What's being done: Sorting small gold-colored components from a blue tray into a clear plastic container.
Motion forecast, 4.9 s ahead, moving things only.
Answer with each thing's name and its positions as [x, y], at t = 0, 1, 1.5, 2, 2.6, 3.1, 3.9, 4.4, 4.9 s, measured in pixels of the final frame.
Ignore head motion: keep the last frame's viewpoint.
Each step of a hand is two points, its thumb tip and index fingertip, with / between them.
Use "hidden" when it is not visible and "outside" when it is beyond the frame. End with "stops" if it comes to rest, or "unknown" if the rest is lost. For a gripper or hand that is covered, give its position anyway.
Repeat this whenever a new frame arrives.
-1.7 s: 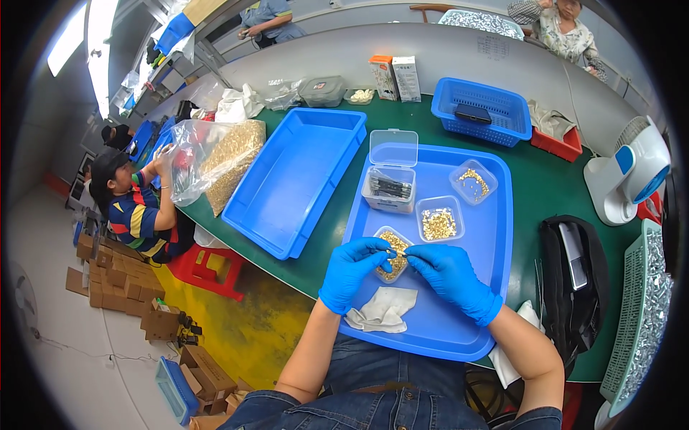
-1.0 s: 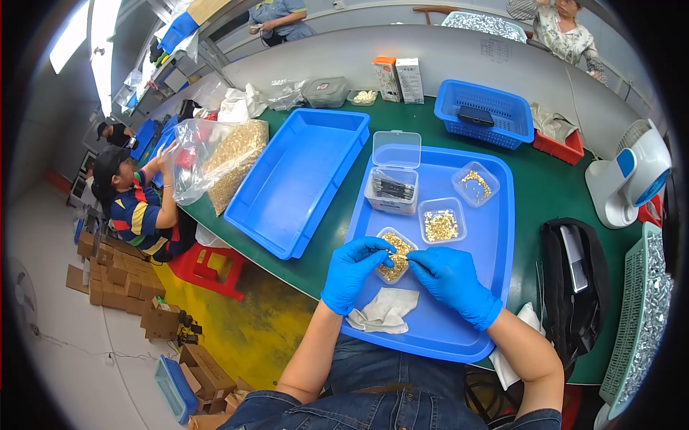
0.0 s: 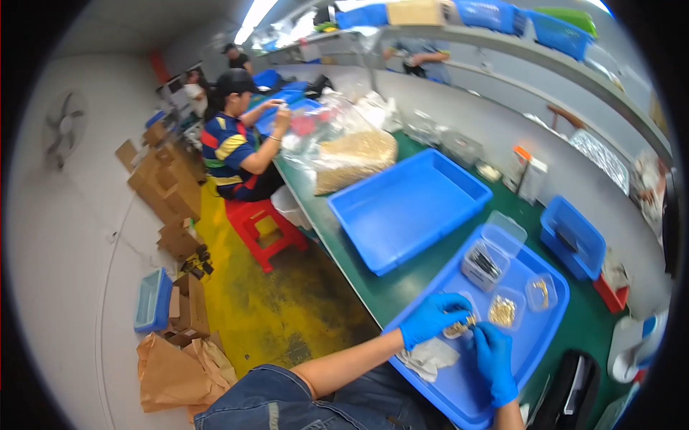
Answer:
thin metal rod for threading gold parts: [472, 327] [460, 319] [460, 320] [465, 320] [464, 321] [463, 319] [462, 319] [461, 320] [458, 323]
left hand: [463, 315]/[468, 309] [449, 310]/[455, 306] [451, 315]/[457, 306] [448, 309]/[453, 300] [445, 314]/[449, 309] [451, 309]/[456, 303] [449, 312]/[454, 306] [451, 315]/[455, 309] unknown

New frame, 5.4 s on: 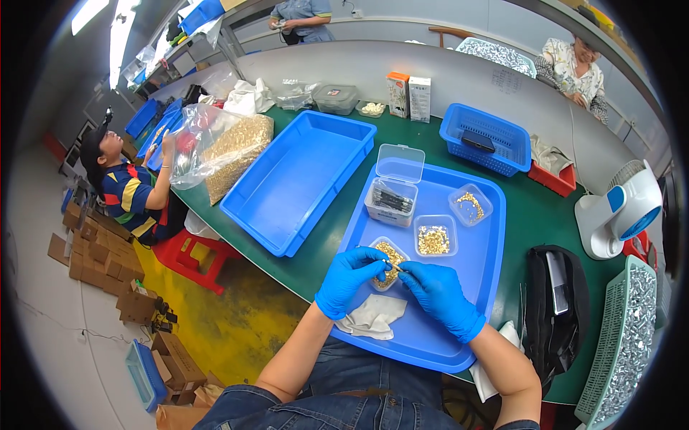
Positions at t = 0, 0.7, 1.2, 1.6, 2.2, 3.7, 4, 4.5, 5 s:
thin metal rod for threading gold parts: [396, 268] [397, 268] [404, 265] [406, 268] [402, 262] [408, 257] [407, 266] stops
right hand: [403, 280]/[402, 266] [403, 279]/[402, 268] [406, 278]/[403, 268] [410, 277]/[404, 263] [414, 272]/[407, 262] stops

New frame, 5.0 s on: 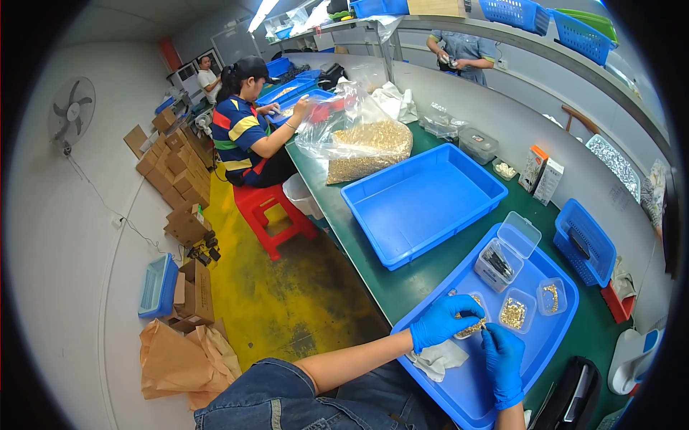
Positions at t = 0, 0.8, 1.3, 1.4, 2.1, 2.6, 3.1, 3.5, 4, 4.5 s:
left hand: [478, 321]/[481, 316] [477, 321]/[482, 314] [479, 330]/[489, 317] [476, 327]/[485, 314] [466, 315]/[469, 307] [463, 314]/[462, 312] [463, 308]/[467, 302] [467, 309]/[475, 298] [469, 314]/[477, 297] [466, 317]/[477, 296]

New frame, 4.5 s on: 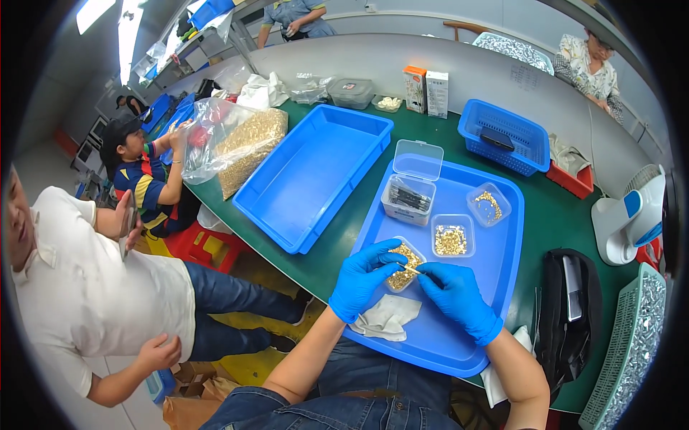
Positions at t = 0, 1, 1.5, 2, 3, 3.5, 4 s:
left hand: [397, 267]/[398, 242] [396, 268]/[397, 258] stops

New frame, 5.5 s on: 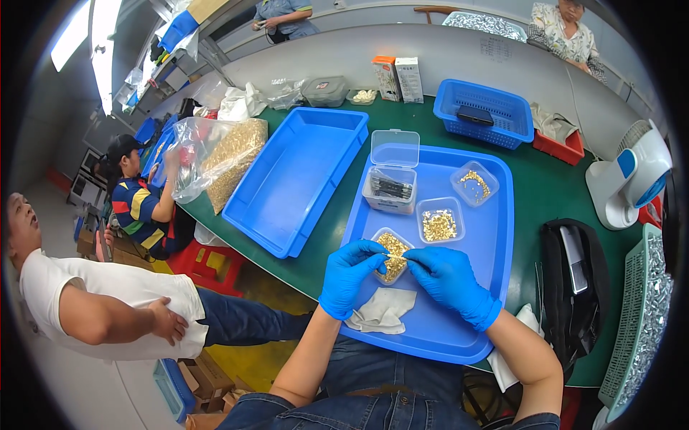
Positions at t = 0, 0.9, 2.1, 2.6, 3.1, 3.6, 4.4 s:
thin metal rod for threading gold parts: [398, 257] [399, 257] [459, 190] [459, 183] [449, 194] [390, 228] [397, 245]
left hand: [380, 258]/[382, 248] [380, 258]/[380, 247] [421, 261]/[423, 255] [477, 300]/[476, 293] [477, 295]/[477, 291] [369, 228]/[374, 223] [386, 246]/[390, 237]
right hand: [412, 266]/[408, 255] [413, 265]/[408, 256] [461, 208]/[453, 199] [465, 202]/[457, 190] [453, 211]/[446, 200] [403, 237]/[398, 224] [410, 254]/[404, 245]

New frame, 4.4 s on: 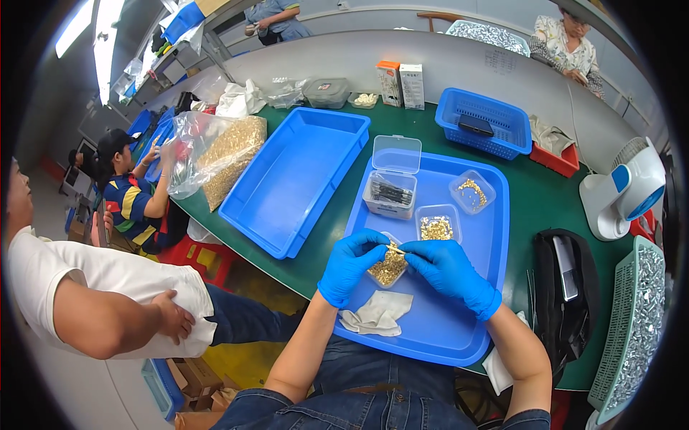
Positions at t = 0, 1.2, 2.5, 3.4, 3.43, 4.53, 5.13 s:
thin metal rod for threading gold parts: [396, 249] [393, 249] [393, 257] [436, 222] [436, 222] hidden [431, 221]
left hand: [385, 250]/[389, 241] [378, 251]/[380, 242] [380, 258]/[383, 248] [388, 263]/[388, 252] [388, 263]/[389, 253] [456, 236]/[459, 230] [416, 226]/[422, 222]
right hand: [408, 259]/[403, 250] [407, 258]/[403, 249] [403, 268]/[398, 260] [446, 239]/[440, 228] [446, 238]/[441, 226] [458, 216]/[452, 197] [444, 223]/[435, 211]

